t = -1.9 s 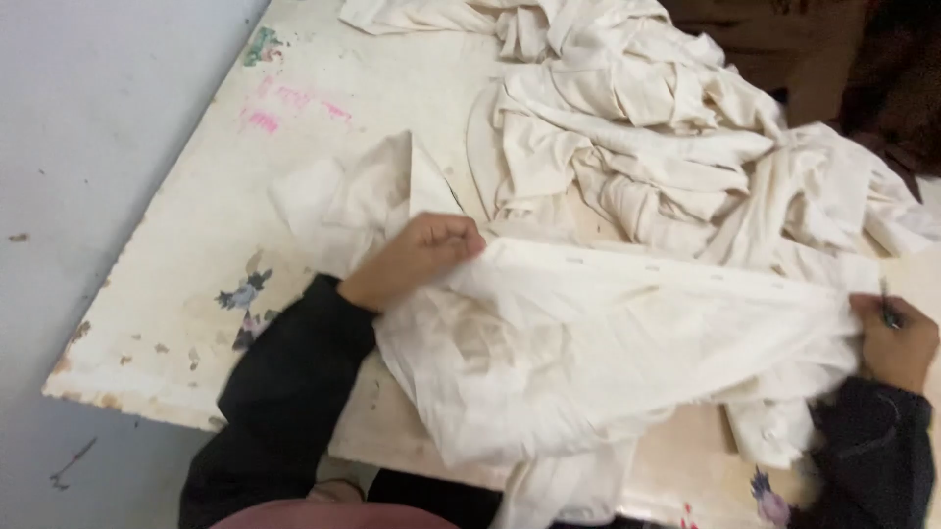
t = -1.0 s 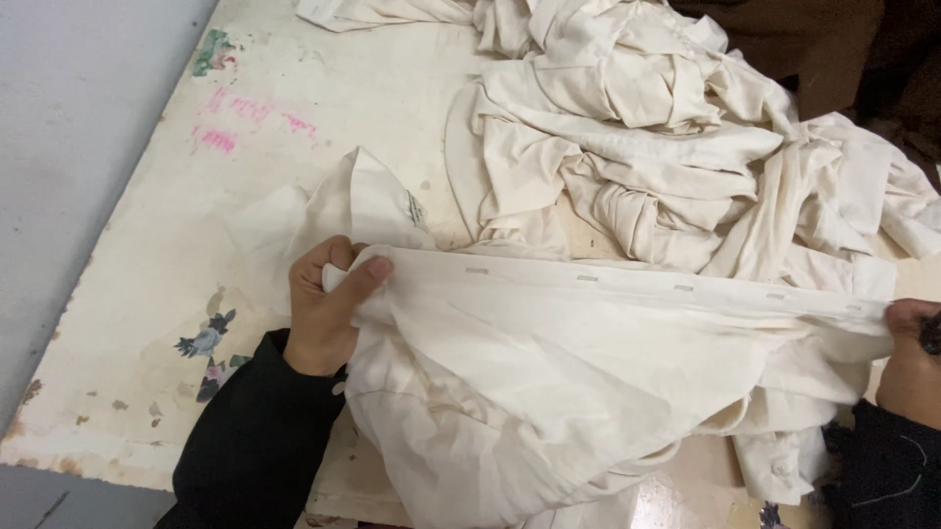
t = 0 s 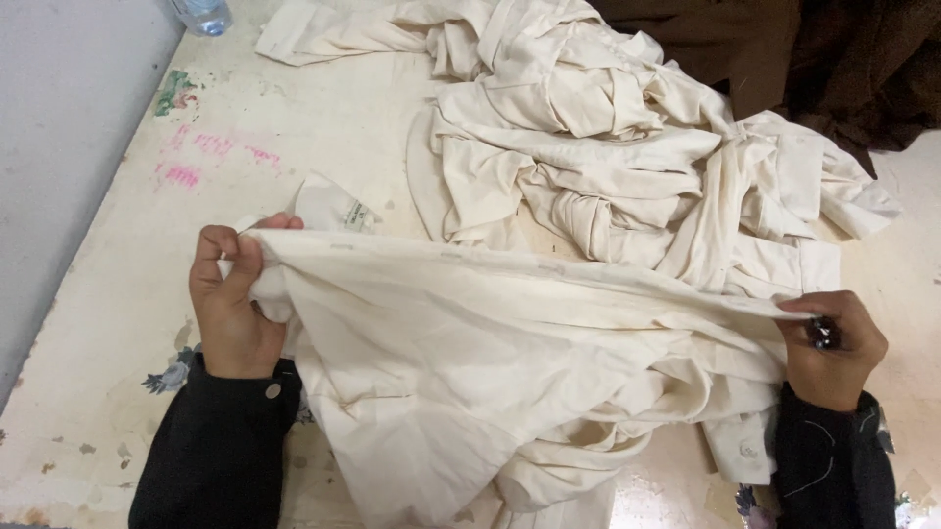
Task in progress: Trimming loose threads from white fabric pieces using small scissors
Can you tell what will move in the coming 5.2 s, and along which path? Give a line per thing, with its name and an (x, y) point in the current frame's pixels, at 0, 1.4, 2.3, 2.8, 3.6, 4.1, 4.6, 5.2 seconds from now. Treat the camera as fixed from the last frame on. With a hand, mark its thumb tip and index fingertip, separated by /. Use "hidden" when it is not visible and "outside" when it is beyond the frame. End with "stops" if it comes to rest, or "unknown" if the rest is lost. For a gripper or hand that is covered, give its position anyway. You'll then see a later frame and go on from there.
white button-up shirt: (507, 353) (501, 375) (526, 364) (526, 361) (498, 390) (538, 375) (542, 370) (517, 364)
small black and teal thread snips: (822, 332) (827, 422) (592, 410) (577, 376) (546, 377) (671, 346) (723, 338) (608, 406)
left hand: (253, 239)/(236, 259) (394, 440)/(386, 403) (517, 333)/(521, 341) (517, 329)/(517, 336) (517, 343)/(522, 348) (533, 364)/(523, 314) (506, 386)/(497, 340) (431, 335)/(420, 288)
right hand: (778, 306)/(786, 310) (784, 417)/(774, 380) (573, 399)/(548, 389) (559, 394)/(566, 349) (526, 371)/(531, 369) (631, 330)/(631, 353) (691, 332)/(669, 320) (592, 379)/(585, 366)

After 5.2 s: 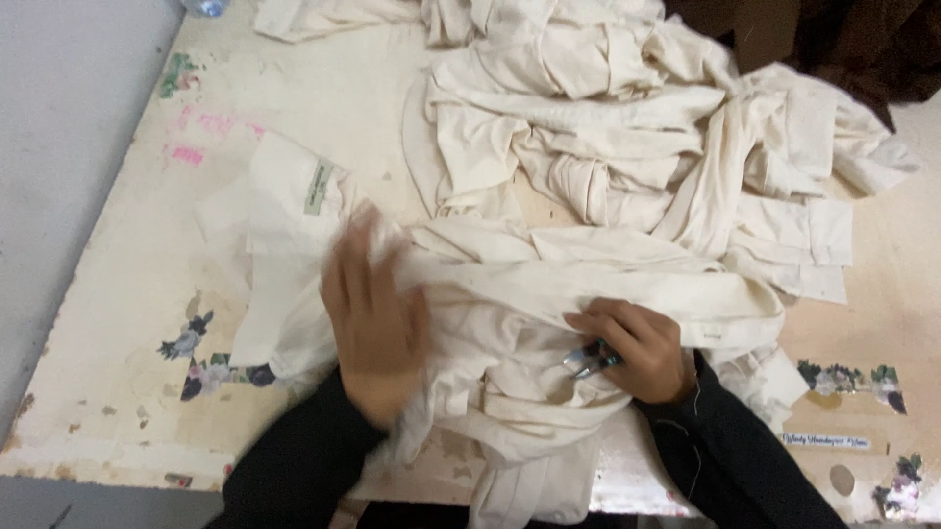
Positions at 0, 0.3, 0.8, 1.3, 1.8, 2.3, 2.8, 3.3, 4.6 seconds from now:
small black and teal thread snips: (594, 359) (599, 391) (579, 371) (594, 377) (742, 255) (592, 353) (686, 319) (736, 271) (627, 340)
left hand: (411, 285)/(401, 242) (526, 326)/(543, 337) (531, 350)/(537, 325) (522, 364)/(531, 350) (497, 324)/(502, 314) (525, 348)/(519, 322) (521, 350)/(521, 347) (481, 323)/(478, 300) (544, 343)/(557, 332)
right hand: (578, 332)/(571, 321) (588, 359)/(579, 349) (531, 375)/(543, 313) (567, 369)/(543, 378) (740, 245)/(725, 230) (547, 340)/(541, 320) (644, 308)/(637, 343) (712, 235)/(693, 251) (589, 328)/(575, 328)

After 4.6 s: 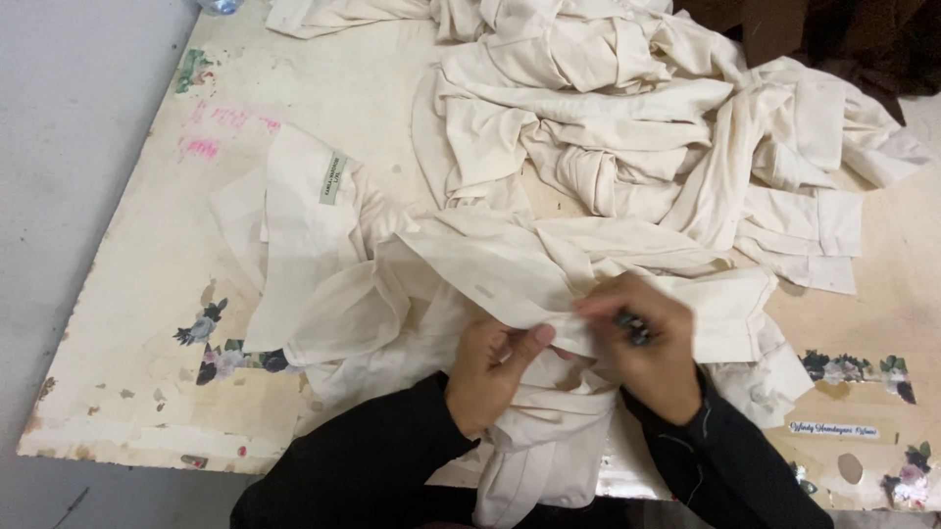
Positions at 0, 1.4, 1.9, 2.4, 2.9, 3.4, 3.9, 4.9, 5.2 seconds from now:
white button-up shirt: (507, 301) (527, 303) (529, 302) (527, 302) (548, 300) (523, 301) (527, 310) (466, 329) (487, 334)
small black and teal thread snips: (632, 326) (643, 323) (604, 381) (689, 385) (734, 325) (906, 315) outside (728, 332) (797, 334)
left hand: (550, 329)/(563, 318) (565, 366)/(562, 301) (481, 297)/(508, 269) (428, 279)/(433, 248) (418, 249)/(476, 217) (379, 224)/(390, 218) (468, 302)/(442, 248) (308, 319)/(328, 330) (367, 352)/(316, 273)
right hand: (595, 315)/(580, 314) (594, 317)/(589, 306) (556, 375)/(577, 332) (670, 334)/(651, 338) (695, 308)/(691, 305) (914, 280)/(908, 301) (917, 255)/(939, 246) (698, 317)/(686, 302) (731, 346)/(745, 299)

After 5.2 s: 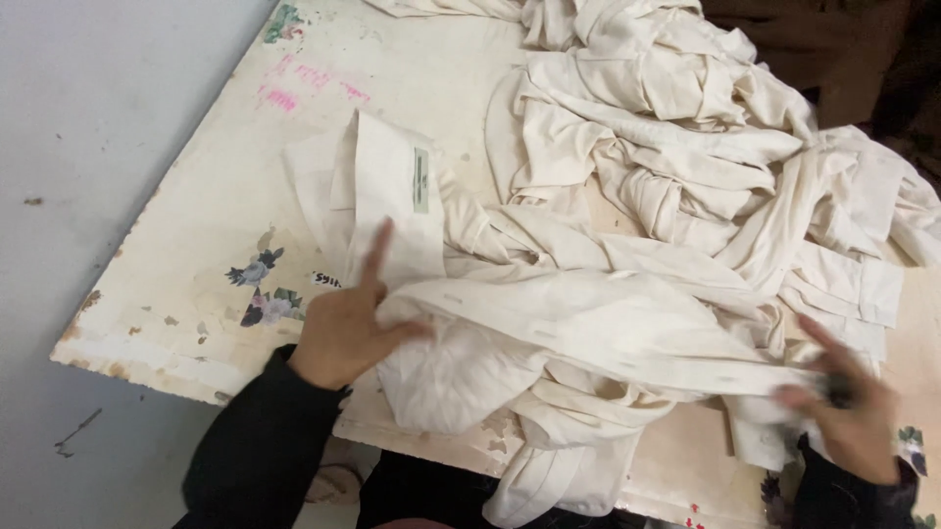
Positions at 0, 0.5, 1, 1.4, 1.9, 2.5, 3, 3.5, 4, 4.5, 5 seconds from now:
white button-up shirt: (537, 331) (605, 420) (719, 241) (642, 309) (650, 256) (629, 274) (595, 269) (610, 261) (634, 279) (635, 285) (635, 275)
small black and teal thread snips: (838, 389) (931, 391) (881, 415) (836, 438) (549, 283) (560, 440) (618, 326) (742, 298) (724, 301) (715, 316) (668, 364)
left hand: (425, 324)/(390, 239) (452, 264)/(481, 241) (388, 149)/(418, 144) (486, 316)/(487, 284) (512, 220)/(505, 214) (470, 175)/(469, 174) (495, 254)/(458, 256) (445, 190)/(434, 195) (614, 315)/(587, 332) (593, 309)/(600, 322) (600, 325)/(607, 321)
right hand: (769, 389)/(789, 347) (916, 421)/(921, 369) unknown

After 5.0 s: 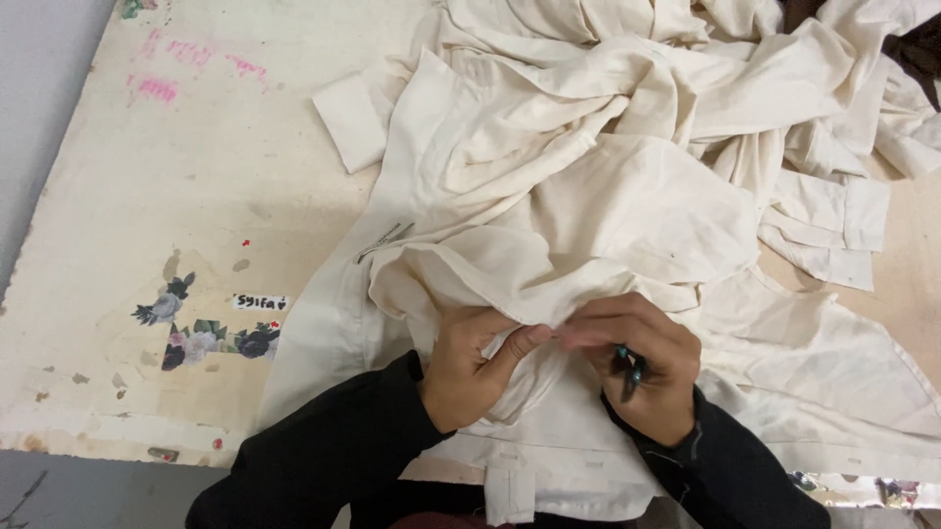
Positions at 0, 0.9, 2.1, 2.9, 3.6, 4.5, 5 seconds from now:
white button-up shirt: (581, 264) (576, 255) (579, 261) (577, 268) (561, 273) (565, 273) (548, 287)
small black and teal thread snips: (628, 369) (579, 337) (618, 340) (584, 372) (600, 352) (572, 335) (732, 335)
left hand: (546, 332)/(556, 323) (528, 325)/(545, 322) (547, 307)/(552, 300) (534, 315)/(551, 314) (516, 290)/(530, 312) (527, 306)/(529, 337) (360, 284)/(363, 270)
right hand: (580, 336)/(571, 338) (556, 337)/(564, 323) (576, 330)/(572, 339) (554, 327)/(558, 320) (544, 329)/(557, 305) (555, 333)/(554, 319) (672, 327)/(724, 304)

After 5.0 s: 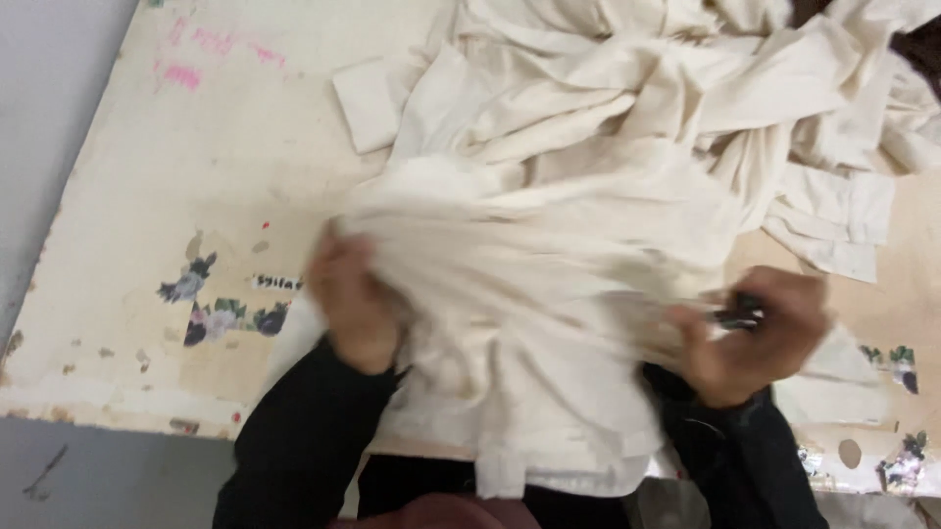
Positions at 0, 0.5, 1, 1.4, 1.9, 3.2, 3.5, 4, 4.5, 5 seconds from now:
white button-up shirt: (559, 264) (558, 269) (546, 294) (537, 297) (631, 312) (661, 254) (664, 245) (613, 239) (637, 241) (643, 230)
small black and teal thread snips: (738, 312) (760, 354) (918, 477) (686, 386) (927, 400) hidden (601, 311) (550, 374) (541, 264) (589, 293)
left hand: (375, 259)/(379, 247) (316, 269)/(323, 304) (372, 319)/(365, 336) (379, 322)/(376, 331) (485, 360)/(459, 334) (347, 228)/(334, 225) (511, 248)/(478, 177) (346, 125)/(368, 182) (473, 213)/(446, 133) (413, 161)/(428, 180)
right hand: (680, 304)/(731, 283) (733, 355)/(741, 329) (835, 440)/(850, 461) (685, 393)/(676, 360) (924, 358)/(908, 330) (888, 425)/(874, 388) (576, 318)/(558, 268) (559, 379)/(518, 385) (548, 270)/(521, 242) (540, 288)/(542, 282)

